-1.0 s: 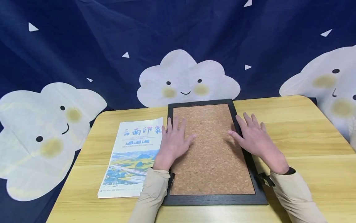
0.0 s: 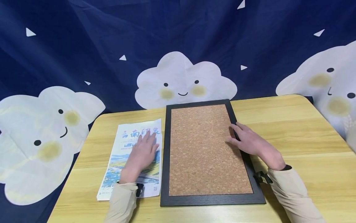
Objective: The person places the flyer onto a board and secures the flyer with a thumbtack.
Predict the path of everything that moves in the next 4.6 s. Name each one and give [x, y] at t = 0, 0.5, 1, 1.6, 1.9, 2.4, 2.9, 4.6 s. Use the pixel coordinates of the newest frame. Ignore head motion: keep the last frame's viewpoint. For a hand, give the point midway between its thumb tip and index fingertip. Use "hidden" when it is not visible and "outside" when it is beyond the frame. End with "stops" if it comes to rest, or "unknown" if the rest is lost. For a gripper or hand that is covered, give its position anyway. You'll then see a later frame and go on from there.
colorful landscape flyer: [133, 159] [133, 159] [136, 158] [135, 156] [127, 152] [141, 128] [196, 134] [208, 148]
left hand: [154, 139] [120, 151] [114, 158] [105, 156] [99, 144] [104, 125] [165, 130] [180, 147]
right hand: [228, 132] [231, 136] [232, 138] [233, 138] [233, 138] [233, 138] [234, 138] [265, 142]

